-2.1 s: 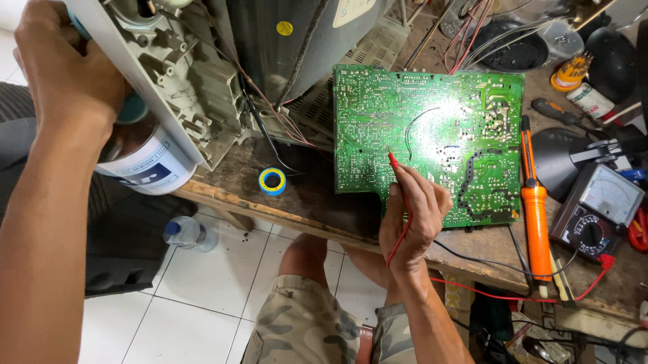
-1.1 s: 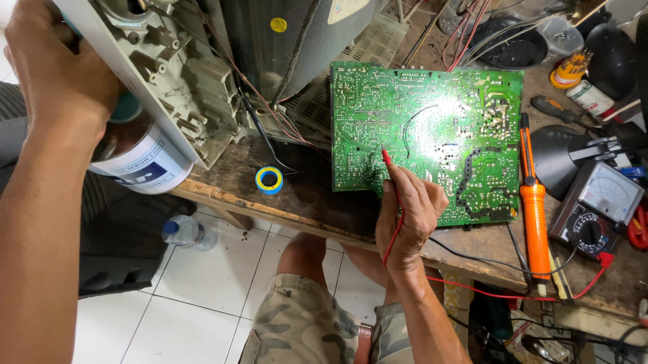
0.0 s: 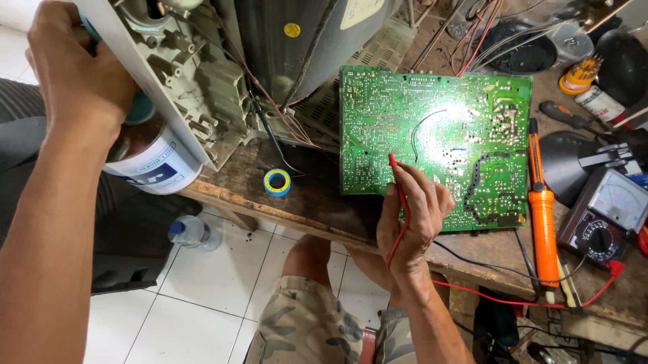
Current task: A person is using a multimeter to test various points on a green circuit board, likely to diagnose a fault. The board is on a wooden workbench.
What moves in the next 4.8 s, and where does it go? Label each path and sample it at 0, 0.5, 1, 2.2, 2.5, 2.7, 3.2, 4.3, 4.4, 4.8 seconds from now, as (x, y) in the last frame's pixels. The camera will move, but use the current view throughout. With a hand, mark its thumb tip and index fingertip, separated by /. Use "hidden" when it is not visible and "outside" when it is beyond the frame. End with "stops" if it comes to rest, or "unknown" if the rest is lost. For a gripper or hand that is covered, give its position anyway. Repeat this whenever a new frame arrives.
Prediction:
red multimeter probe: (394, 165) (389, 165) (389, 166) (393, 166) (393, 167) (393, 167) (392, 166) (389, 166) (385, 165) (379, 164)
right hand: (394, 188)/(396, 174) (392, 188)/(393, 176) (392, 189)/(392, 177) (397, 189)/(397, 177) (396, 189)/(396, 177) (395, 189)/(395, 178) (395, 190)/(395, 178) (392, 190)/(393, 177) (386, 189)/(389, 176) (381, 188)/(381, 176)

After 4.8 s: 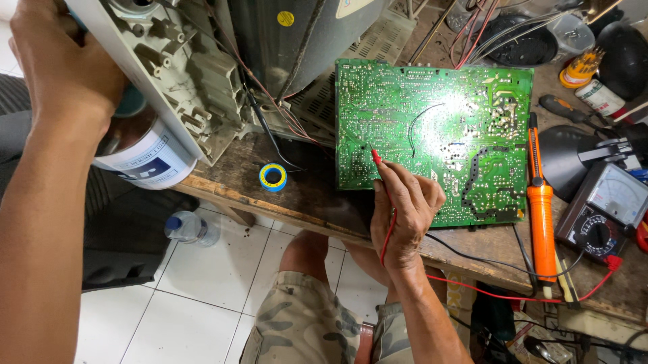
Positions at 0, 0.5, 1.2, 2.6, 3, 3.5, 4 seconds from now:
left hand: (110, 21)/(106, 17) (110, 22)/(106, 25) (106, 25)/(103, 29) (110, 19)/(106, 11) (123, 17)/(108, 10) (125, 42)/(106, 40) (122, 28)/(105, 23)
right hand: (380, 184)/(380, 172) (378, 185)/(378, 173) (381, 182)/(381, 169) (376, 172)/(375, 160) stops

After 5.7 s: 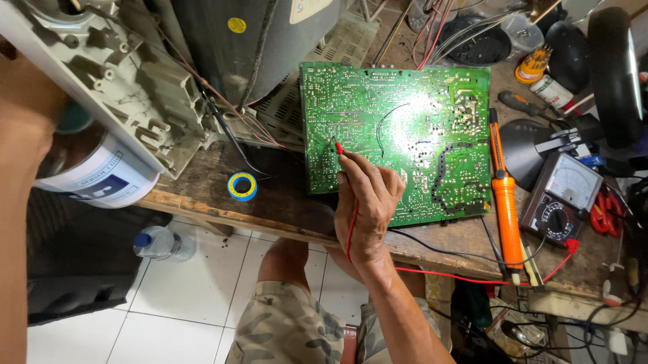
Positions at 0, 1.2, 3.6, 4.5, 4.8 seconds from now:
red multimeter probe: (340, 151) (343, 108) (342, 108) (339, 108) (342, 104)
left hand: (54, 34)/(37, 37) (30, 49)/(26, 45) unknown
right hand: (342, 177)/(340, 166) (350, 128)/(346, 117) (346, 128)/(343, 118) (344, 128)/(341, 119) (349, 125)/(344, 112)

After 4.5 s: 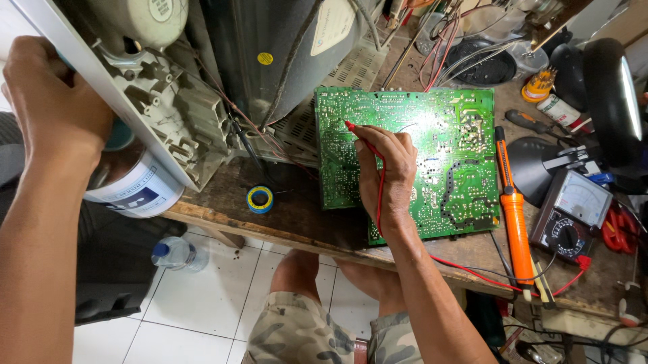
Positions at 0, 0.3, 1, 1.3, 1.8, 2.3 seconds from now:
red multimeter probe: (352, 128) (355, 124) (350, 113) (352, 110) (367, 122) (378, 181)
right hand: (357, 147)/(354, 138) (362, 144)/(357, 132) (347, 143)/(337, 130) (346, 144)/(337, 128) (358, 159)/(353, 141) (376, 214)/(377, 195)

